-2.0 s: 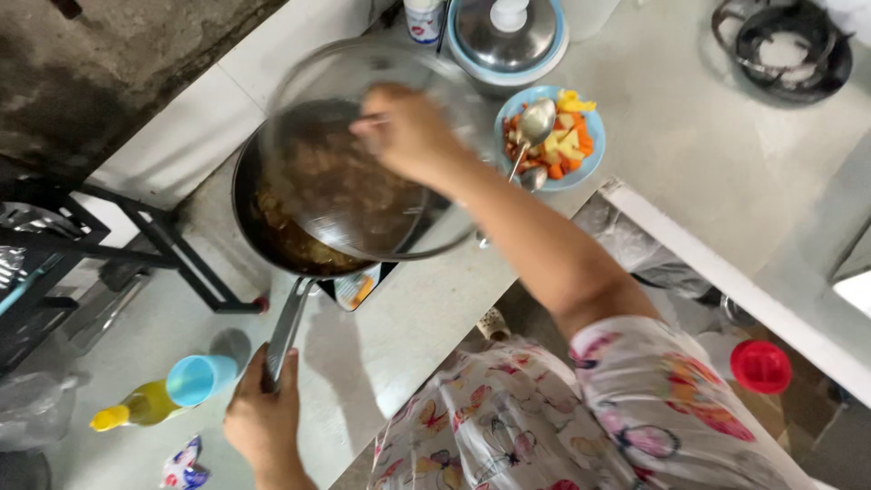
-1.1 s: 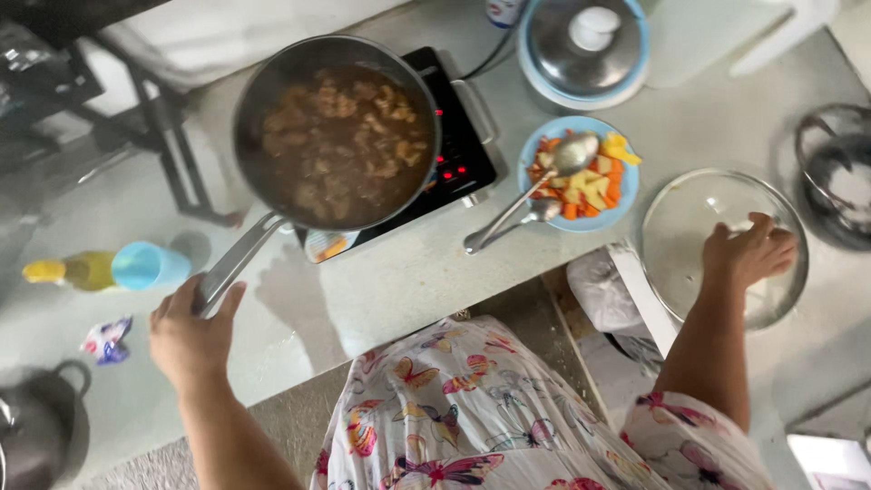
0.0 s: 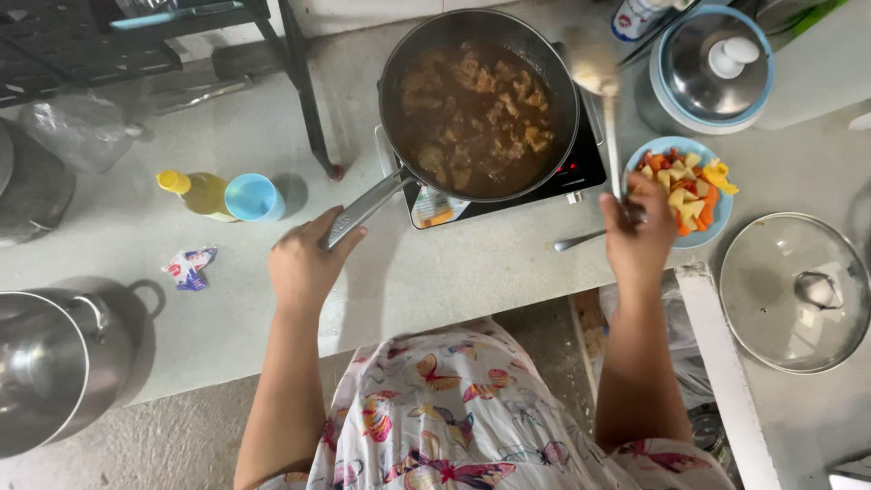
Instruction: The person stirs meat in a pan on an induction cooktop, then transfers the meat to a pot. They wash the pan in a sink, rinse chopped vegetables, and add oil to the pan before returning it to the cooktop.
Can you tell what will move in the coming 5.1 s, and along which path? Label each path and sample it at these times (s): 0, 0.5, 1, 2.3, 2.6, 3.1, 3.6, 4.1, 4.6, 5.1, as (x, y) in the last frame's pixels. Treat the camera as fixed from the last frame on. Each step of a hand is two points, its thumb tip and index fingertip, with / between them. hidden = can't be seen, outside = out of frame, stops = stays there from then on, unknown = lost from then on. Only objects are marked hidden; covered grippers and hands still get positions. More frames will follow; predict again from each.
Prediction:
black frying pan with metal handle: (479, 106) (489, 85) (495, 89) (490, 97) stops
large metal serving spoon: (608, 122) (577, 69) (564, 127) (519, 129) (523, 117) (543, 162) (519, 135) (513, 131) (517, 57) (522, 78)
left hand: (365, 229)/(336, 205) (371, 217)/(343, 198) (374, 210)/(348, 193) (375, 215)/(350, 196) (375, 215)/(349, 196) (373, 211)/(348, 192) (376, 214)/(355, 201) stops
right hand: (605, 196)/(628, 179) (602, 127)/(600, 109) (596, 163)/(591, 152) (544, 144)/(536, 136) (568, 145)/(557, 126) (613, 213)/(597, 184) (560, 182)/(549, 161) (553, 179)/(541, 154) (556, 111)/(553, 81) (570, 127)/(561, 106)

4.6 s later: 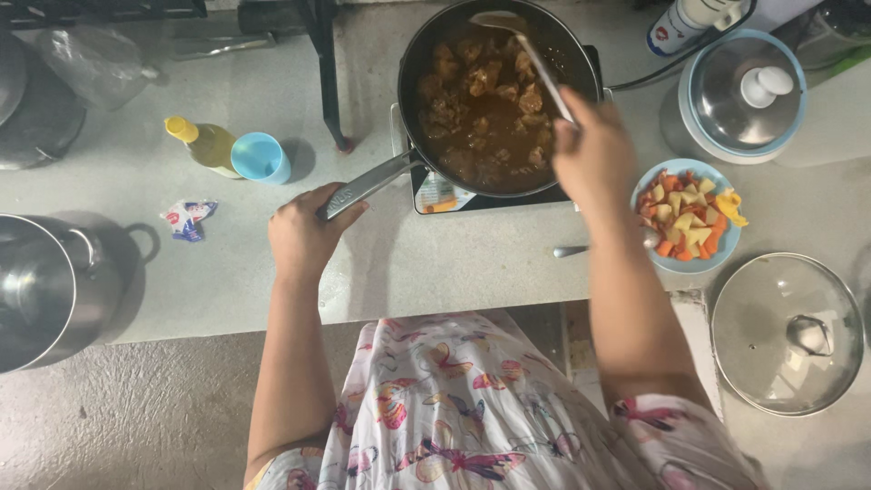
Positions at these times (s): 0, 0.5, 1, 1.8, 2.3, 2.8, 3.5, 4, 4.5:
black frying pan with metal handle: (498, 97) (497, 96) (520, 100) stops
large metal serving spoon: (532, 57) (535, 80) (576, 96) (576, 128) (571, 137) (568, 144) (549, 147) (566, 121) (564, 125)
blue plastic cup: (260, 158) (260, 158) (260, 158) (312, 88) (307, 59) (297, 77) stops
oil bottle with yellow cap: (207, 146) (207, 146) (207, 146) (207, 146) (207, 146) (207, 146) (230, 125) (205, 114) (205, 114)
two-handled open steel pot: (48, 289) (48, 289) (48, 289) (48, 289) (48, 289) (48, 289) (48, 289) (48, 289) (29, 314)
left hand: (365, 206)/(346, 190) (362, 209)/(342, 190) (272, 198)/(264, 170) (321, 119)/(313, 110) (308, 84)/(312, 76) (303, 109)/(263, 55) (266, 141)/(190, 119) (71, 343)/(52, 419) (89, 372)/(53, 381)
right hand: (563, 121)/(564, 89) (576, 139)/(570, 115) (600, 168)/(607, 140) (591, 206)/(603, 178) (581, 208)/(592, 182) (587, 215)/(597, 190) (566, 204)/(571, 184) (571, 212)/(580, 190) (567, 214)/(575, 189)

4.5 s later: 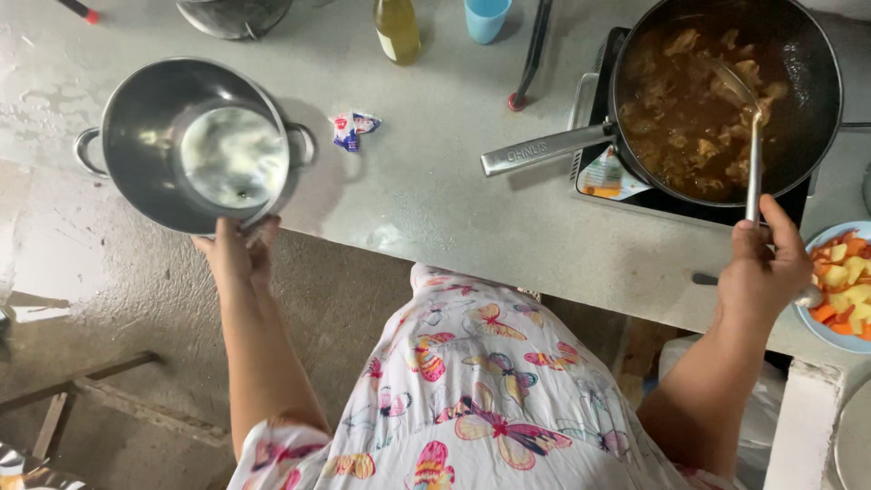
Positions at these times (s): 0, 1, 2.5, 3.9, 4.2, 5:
black frying pan with metal handle: (725, 98) (725, 98) (726, 95) (723, 101) (724, 101) (712, 120)
large metal serving spoon: (755, 136) (829, 138) (682, 182) (661, 153) (661, 153) (720, 161)
two-handled open steel pot: (195, 146) (444, 138) stops
left hand: (234, 215)/(196, 213) (395, 170)/(360, 141) (505, 172)/(509, 143) (505, 172)/(507, 143) (508, 176)/(510, 141) (580, 233)/(563, 235)
right hand: (740, 225)/(763, 201) (827, 213)/(849, 196) (743, 254)/(746, 229) (744, 267)/(776, 218) (749, 250)/(764, 208) (735, 239)/(758, 227)

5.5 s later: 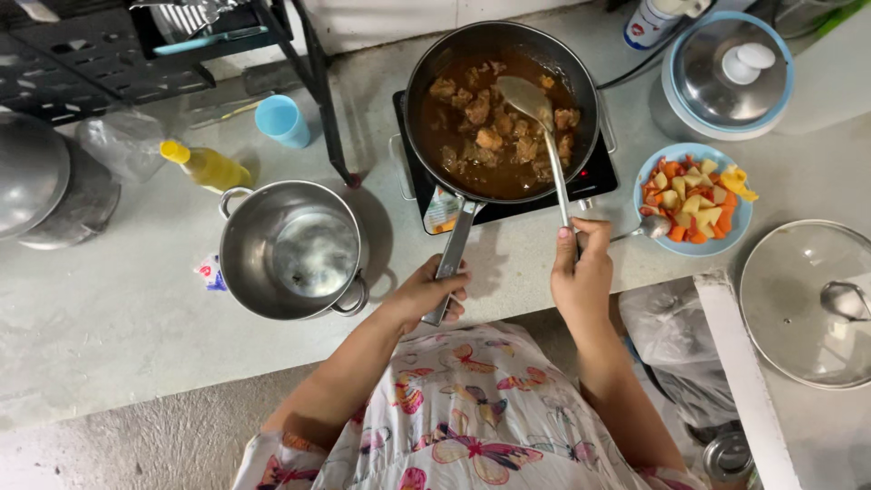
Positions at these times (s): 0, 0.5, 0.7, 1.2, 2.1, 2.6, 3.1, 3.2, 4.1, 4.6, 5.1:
black frying pan with metal handle: (501, 112) (515, 97) (510, 98) (502, 102) (397, 125) (320, 160) (317, 169) (320, 166) (313, 154) (290, 170) (280, 180)
large metal serving spoon: (550, 142) (321, 237) (332, 241) (272, 267) stops
left hand: (467, 274)/(464, 266) (450, 269)/(459, 275) (448, 278)/(459, 280) (475, 268)/(473, 271) (444, 346)/(440, 345) (418, 368)/(418, 375) (400, 382)/(396, 367) (399, 384)/(389, 359) (403, 386)/(389, 392) (398, 388)/(381, 394) (394, 399)/(385, 400)
right hand: (566, 225)/(578, 219) (367, 240)/(355, 246) (350, 245)/(344, 254) (463, 234)/(454, 237) (408, 302)/(406, 297) (363, 336)/(363, 331) (356, 346)/(359, 338) (359, 345)/(361, 337) (351, 351)/(359, 332) (341, 363)/(347, 333) (323, 377)/(334, 343)

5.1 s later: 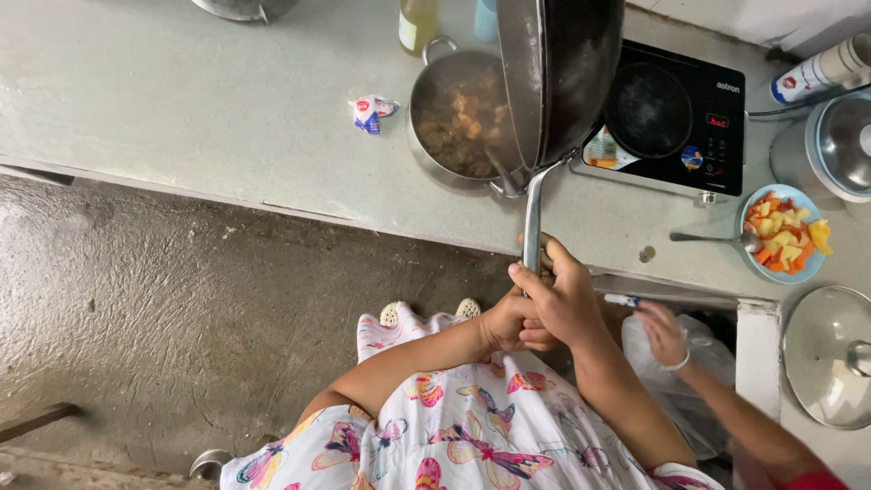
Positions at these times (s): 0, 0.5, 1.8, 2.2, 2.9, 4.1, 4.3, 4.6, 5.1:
black frying pan with metal handle: (558, 75) (540, 80) (520, 54) (518, 45) (552, 69) (124, 20) outside outside outside
left hand: (548, 317)/(530, 318) (541, 310)/(520, 320) (535, 311)/(512, 319) (536, 315)/(513, 322) (536, 319)/(514, 323) (222, 315)/(229, 309) (103, 313)/(104, 306) outside outside
right hand: (515, 268)/(521, 245) (512, 270)/(520, 252) (509, 270)/(517, 239) (510, 274)/(519, 240) (511, 274)/(506, 251) (194, 304)/(193, 275) (57, 305)/(59, 277) outside outside

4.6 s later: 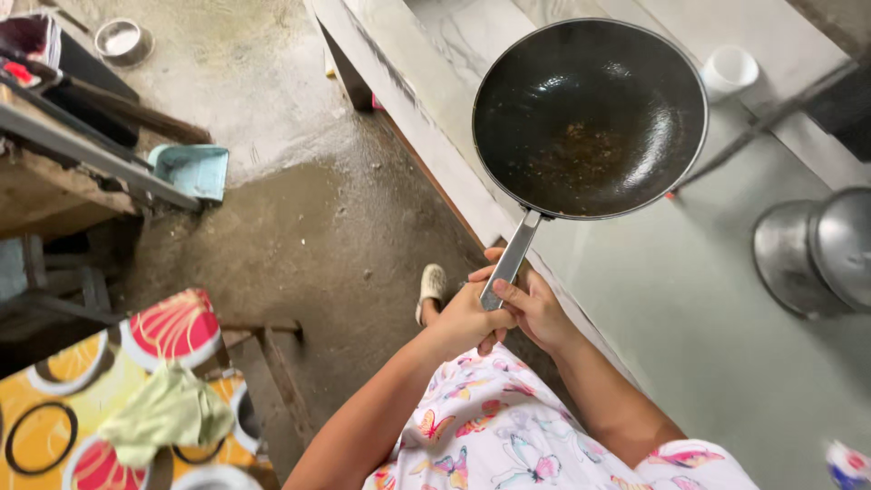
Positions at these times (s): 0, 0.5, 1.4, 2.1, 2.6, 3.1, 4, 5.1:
black frying pan with metal handle: (589, 118) (477, 37) outside outside outside outside (451, 3) outside
yellow dish sponge: hidden hidden outside outside outside (425, 31) hidden (433, 74)
left hand: (511, 317)/(508, 314) (429, 169)/(430, 161) (365, 16)/(369, 18) (361, 18)/(372, 15) (365, 7)/(359, 2) (363, 3)/(355, 3) (352, 14)/(342, 8) (352, 13)/(339, 7)
right hand: (501, 277)/(491, 252) (427, 142)/(442, 162) outside outside outside (426, 68)/(434, 58) (494, 50)/(496, 46) (451, 106)/(446, 106)

